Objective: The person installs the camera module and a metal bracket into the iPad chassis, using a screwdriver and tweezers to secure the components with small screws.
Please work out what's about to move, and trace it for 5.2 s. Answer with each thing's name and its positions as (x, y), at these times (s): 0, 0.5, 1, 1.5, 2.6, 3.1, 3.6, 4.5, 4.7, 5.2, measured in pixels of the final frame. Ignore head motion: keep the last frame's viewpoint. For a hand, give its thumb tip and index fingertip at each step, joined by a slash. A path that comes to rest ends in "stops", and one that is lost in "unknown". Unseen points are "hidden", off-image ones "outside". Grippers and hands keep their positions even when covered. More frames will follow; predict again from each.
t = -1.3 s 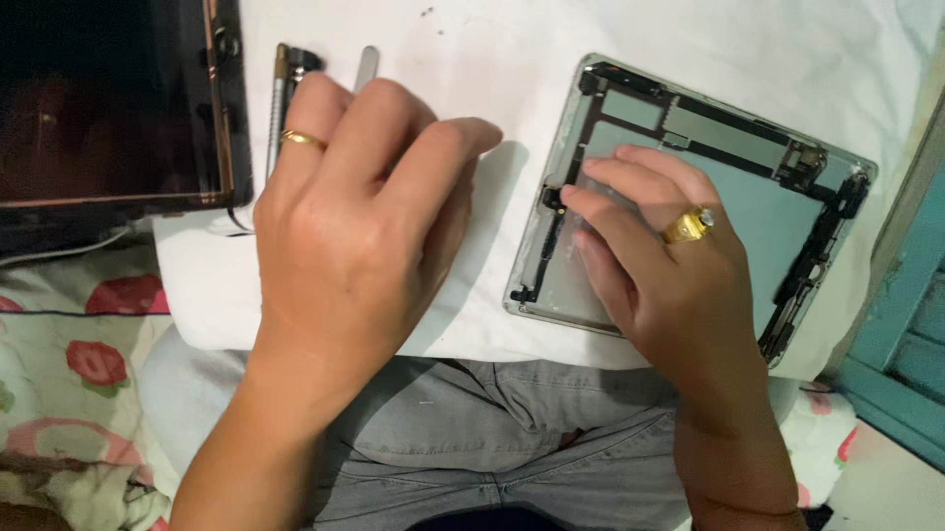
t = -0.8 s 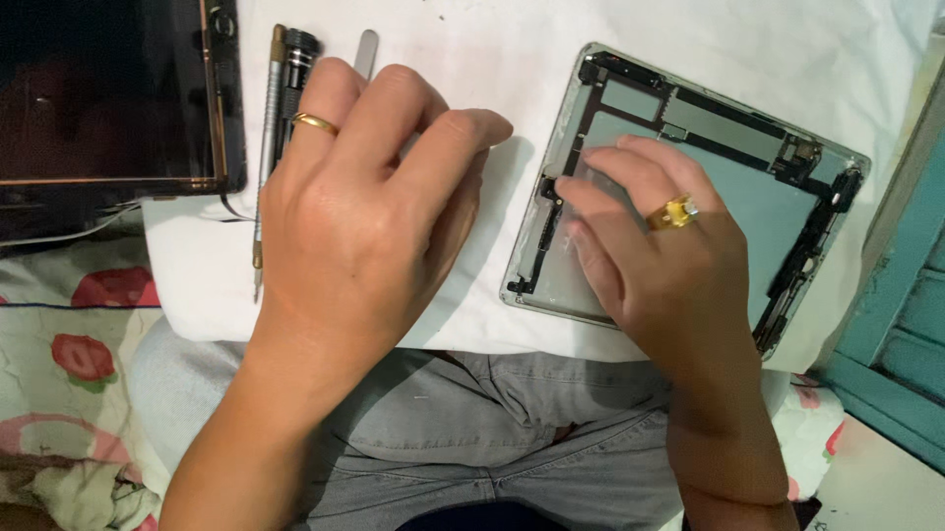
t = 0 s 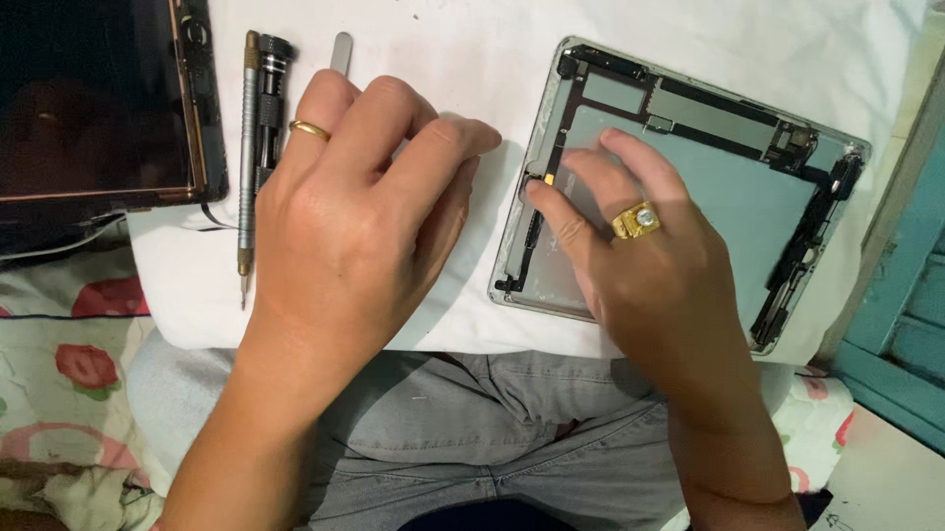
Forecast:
small black camera module with gold connector: (533, 183) (537, 180) (536, 182) (536, 183) (537, 181) (540, 184) (545, 191) (532, 186) (535, 189) (553, 189)
left hand: (470, 135)/(479, 142) (464, 130)/(479, 139) (455, 136)/(476, 140) (500, 160)/(501, 161) (482, 156)/(489, 157) (482, 146)/(484, 139) unknown
right hand: (567, 206)/(536, 184) (573, 214)/(539, 198) (573, 207)/(554, 195) (552, 207)/(552, 179) (549, 194)/(547, 207) (561, 203)/(543, 213) (555, 217)/(558, 181) (550, 181)/(548, 180) (534, 184)/(542, 179) (567, 196)/(554, 184)

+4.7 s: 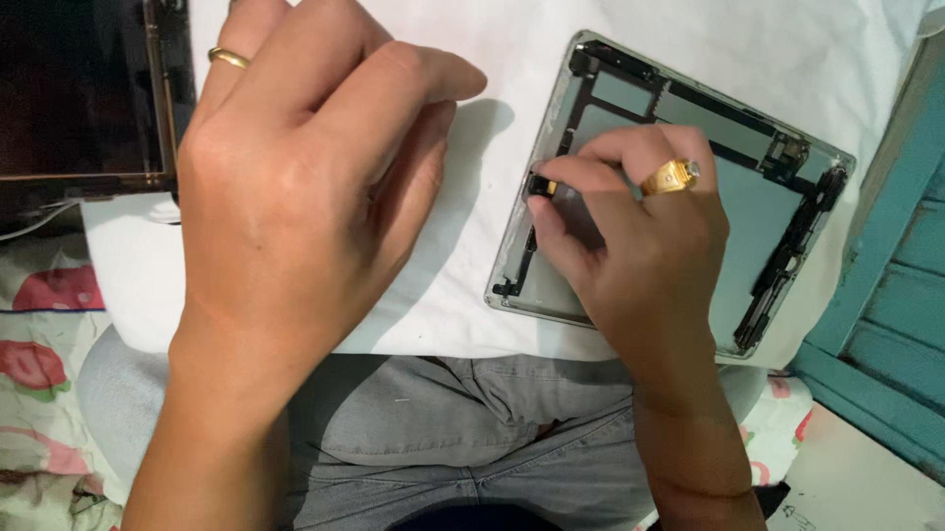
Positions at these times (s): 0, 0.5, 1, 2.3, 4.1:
left hand: (427, 75)/(455, 94) (458, 94)/(471, 104) (463, 111)/(483, 125) (495, 212)/(522, 193) outside
right hand: (538, 181)/(548, 176) (572, 195)/(559, 181) (575, 190)/(557, 180) (566, 193)/(558, 177) (609, 217)/(589, 187)

